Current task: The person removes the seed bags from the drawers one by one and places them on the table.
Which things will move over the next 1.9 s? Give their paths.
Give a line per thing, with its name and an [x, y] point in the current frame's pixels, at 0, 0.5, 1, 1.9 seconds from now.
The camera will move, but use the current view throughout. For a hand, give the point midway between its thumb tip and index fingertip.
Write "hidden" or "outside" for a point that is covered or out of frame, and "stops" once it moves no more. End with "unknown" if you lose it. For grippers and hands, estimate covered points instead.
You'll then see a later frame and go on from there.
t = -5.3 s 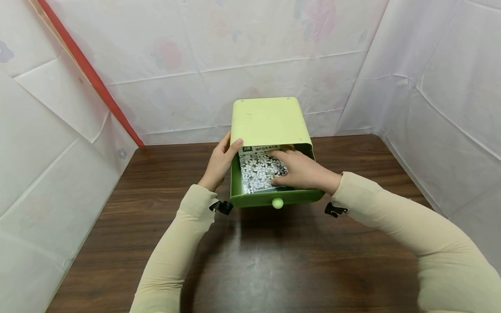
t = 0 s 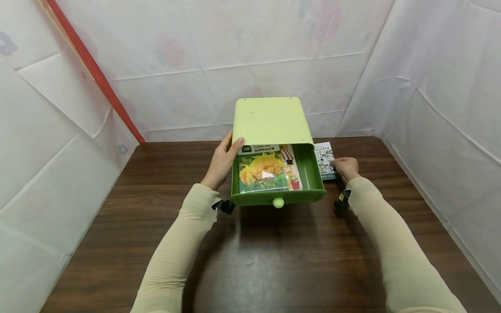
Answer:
right hand: [327, 163] [327, 168] [330, 166] [316, 122]

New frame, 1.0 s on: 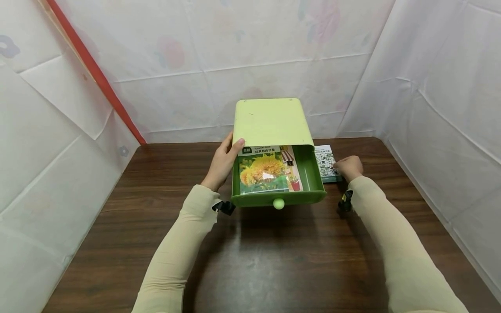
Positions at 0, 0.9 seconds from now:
right hand: [330, 167] [316, 123]

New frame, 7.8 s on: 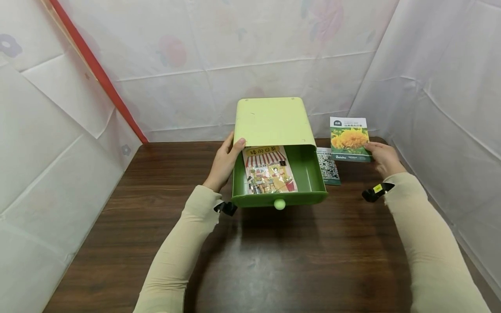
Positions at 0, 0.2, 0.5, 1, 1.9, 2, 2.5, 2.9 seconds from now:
yellow sunflower seed packet: hidden [347, 147] [343, 155] [341, 162] [342, 165] stops

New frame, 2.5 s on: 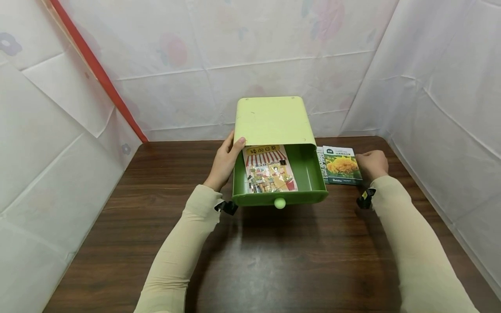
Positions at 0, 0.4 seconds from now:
right hand: [352, 159] [349, 135]

